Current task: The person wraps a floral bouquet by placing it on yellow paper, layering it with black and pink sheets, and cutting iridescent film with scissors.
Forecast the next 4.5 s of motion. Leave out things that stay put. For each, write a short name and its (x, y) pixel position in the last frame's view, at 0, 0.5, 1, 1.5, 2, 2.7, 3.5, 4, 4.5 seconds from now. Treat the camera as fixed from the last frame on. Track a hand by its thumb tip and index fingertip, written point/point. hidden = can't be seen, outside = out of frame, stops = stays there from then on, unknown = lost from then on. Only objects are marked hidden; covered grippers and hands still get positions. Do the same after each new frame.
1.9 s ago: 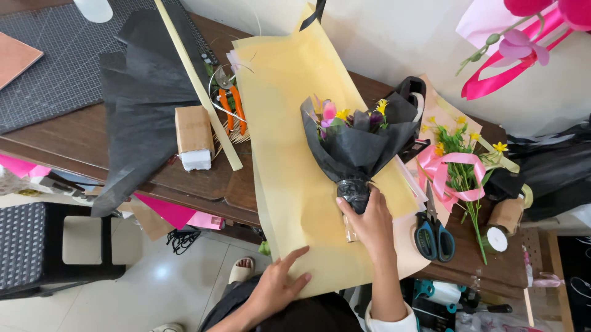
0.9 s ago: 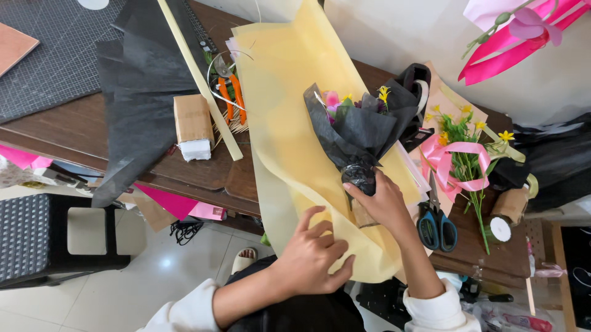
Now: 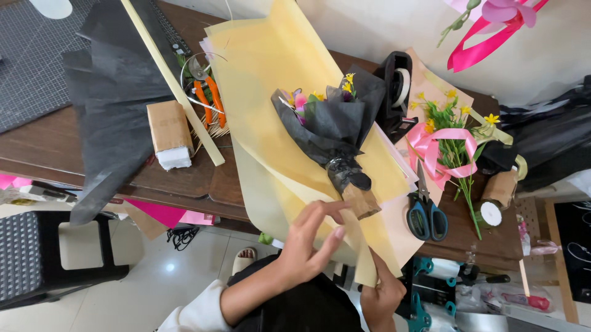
flower bouquet in black wrap: (332, 134) (332, 134) (332, 134) (332, 134) (346, 130) (310, 139) (354, 124) (349, 127) (343, 127)
yellow wrapping paper sheet: (309, 184) (311, 184) (312, 191) (311, 184) (309, 177) (296, 186) (311, 185) (307, 192) (299, 188)
left hand: (342, 232)/(350, 213) (287, 214)/(297, 218) (318, 216)/(298, 189) (324, 214)/(299, 180) (321, 210)/(296, 180) (285, 180)/(289, 169) (288, 166)/(277, 160) (279, 194)/(277, 194) (280, 196)/(278, 197)
right hand: (376, 270)/(371, 255) (377, 291)/(353, 275) (365, 276)/(366, 271) (425, 225)/(429, 222) (354, 199)/(379, 167) (308, 204)/(334, 176) (350, 198)/(371, 170) (354, 192)/(359, 153) (290, 195)/(299, 180)

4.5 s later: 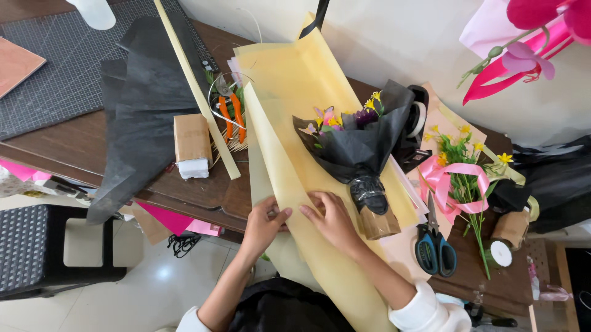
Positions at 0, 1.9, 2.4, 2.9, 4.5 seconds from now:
yellow wrapping paper sheet: (309, 207) (314, 227) (316, 226) (314, 219) (328, 216)
left hand: (291, 214)/(288, 214) (239, 135)/(239, 138) (219, 102)/(219, 106) (221, 106)/(219, 112) (230, 96)/(224, 87)

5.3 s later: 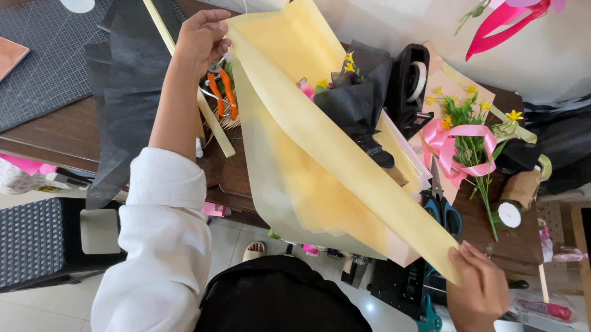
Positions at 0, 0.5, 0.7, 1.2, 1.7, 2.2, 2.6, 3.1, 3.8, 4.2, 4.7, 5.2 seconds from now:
flower bouquet in black wrap: (356, 113) (356, 113) (356, 113) (356, 113) (356, 113) (340, 116) (385, 109) (332, 140) (325, 139) (324, 135) (322, 132) (321, 130)
yellow wrapping paper sheet: (332, 157) (313, 175) (312, 179) (317, 189) (310, 182) (317, 185) (332, 174) (316, 180) (314, 178) (310, 171) (300, 162) (358, 185)
left hand: (223, 29)/(228, 21) (268, 152)/(234, 127) (330, 234)/(316, 214) (320, 225)/(308, 208) (308, 219)/(310, 211) (303, 195)/(301, 198) (323, 191)/(323, 193) (330, 198)/(338, 197) (329, 195)/(327, 196) (313, 174)/(314, 181) (339, 173)/(313, 178) (344, 169)/(319, 172)
right hand: (455, 247)/(449, 248) (392, 272)/(386, 270) (390, 283)/(380, 275) (371, 284)/(359, 253) (323, 246)/(308, 224) (345, 176)/(370, 154) (374, 181)/(390, 156) (338, 203)/(353, 185) (325, 194)/(348, 183) (324, 186)/(346, 179) (321, 197)/(341, 177) (341, 161)/(361, 153)

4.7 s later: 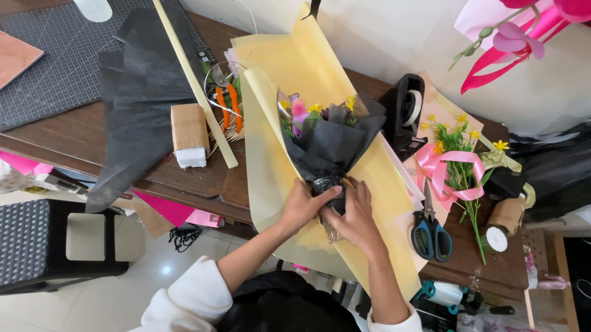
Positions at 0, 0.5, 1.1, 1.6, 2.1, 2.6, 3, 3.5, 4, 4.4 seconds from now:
flower bouquet in black wrap: (326, 152) (326, 150) (340, 149) (367, 99) (339, 74) (351, 114) (355, 107) (356, 121) (355, 115) (366, 128)
yellow wrapping paper sheet: (303, 180) (357, 205) (361, 211) (353, 163) (329, 156) outside outside outside outside (393, 7)
left hand: (340, 192)/(314, 195) (346, 189)/(320, 190) (341, 211)/(316, 183) (343, 161)/(333, 125) (315, 135)/(300, 99) (313, 161)/(312, 126) (320, 157)/(315, 128) (323, 169)/(322, 136) (325, 170)/(323, 135) (327, 171)/(328, 139)
right hand: (322, 215)/(341, 196) (342, 180)/(361, 174) (361, 190)/(364, 188) (371, 156)/(376, 130) (333, 148)/(362, 126) (365, 130)/(373, 114) (328, 172)/(339, 141) (339, 159)/(331, 144) (359, 183)/(352, 169) (366, 202)/(362, 187)

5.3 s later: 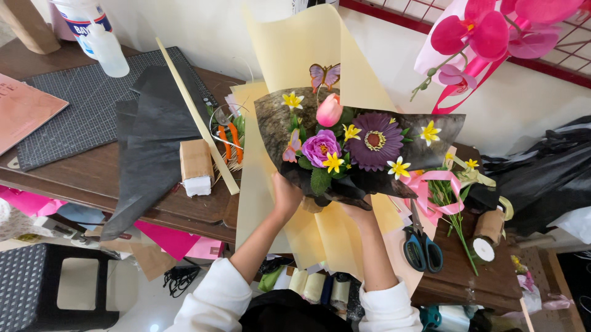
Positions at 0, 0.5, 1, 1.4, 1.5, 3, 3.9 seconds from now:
flower bouquet in black wrap: (344, 159) (326, 167) (331, 145) (315, 159) (315, 160) (312, 166) (321, 168)
yellow wrapping paper sheet: (314, 65) (293, 94) (296, 160) (292, 178) (294, 181) (372, 235) (360, 239)
left hand: (301, 174)/(305, 172) (299, 179)/(289, 161) (300, 180)/(301, 179) (301, 194)/(300, 196) (301, 192)/(301, 195) (329, 220)/(330, 220) (277, 158)/(255, 155)
right hand: (335, 195)/(341, 181) (331, 194)/(343, 179) (328, 179)/(340, 150) (321, 177)/(348, 167) (319, 185)/(348, 176) (313, 200)/(336, 195) (325, 204)/(339, 197)

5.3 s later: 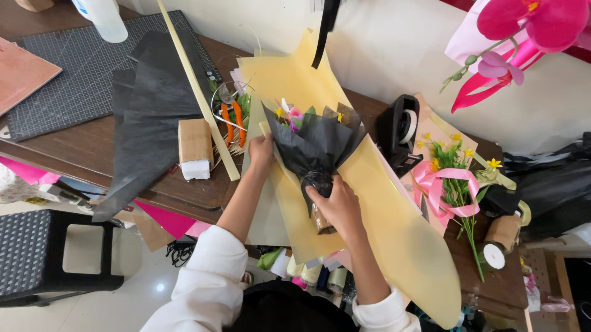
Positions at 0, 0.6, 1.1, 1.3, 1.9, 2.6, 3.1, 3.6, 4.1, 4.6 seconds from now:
flower bouquet in black wrap: (315, 155) (317, 139) (364, 133) (380, 133) (379, 137) (313, 151) (317, 161) (315, 160) (319, 158) (310, 154)
yellow wrapping paper sheet: (369, 207) (363, 221) (350, 216) (346, 208) (345, 209) (369, 213) (370, 219) (367, 217) (368, 214) (351, 208)
left hand: (273, 134)/(275, 142) (281, 154)/(283, 162) (285, 157)/(283, 162) (289, 159)/(284, 164) (287, 160)/(286, 165) (286, 157)/(288, 162) (281, 169)/(285, 170) (331, 190)/(310, 187) (331, 195)/(304, 185) (325, 194)/(296, 181)
right hand: (309, 194)/(331, 186) (313, 175)/(338, 173) (347, 172)/(367, 170) (361, 178)/(384, 172) (363, 184)/(385, 175) (307, 195)/(331, 183) (309, 207)/(335, 197) (310, 210)/(332, 195) (313, 215)/(334, 192) (333, 227)/(349, 205)

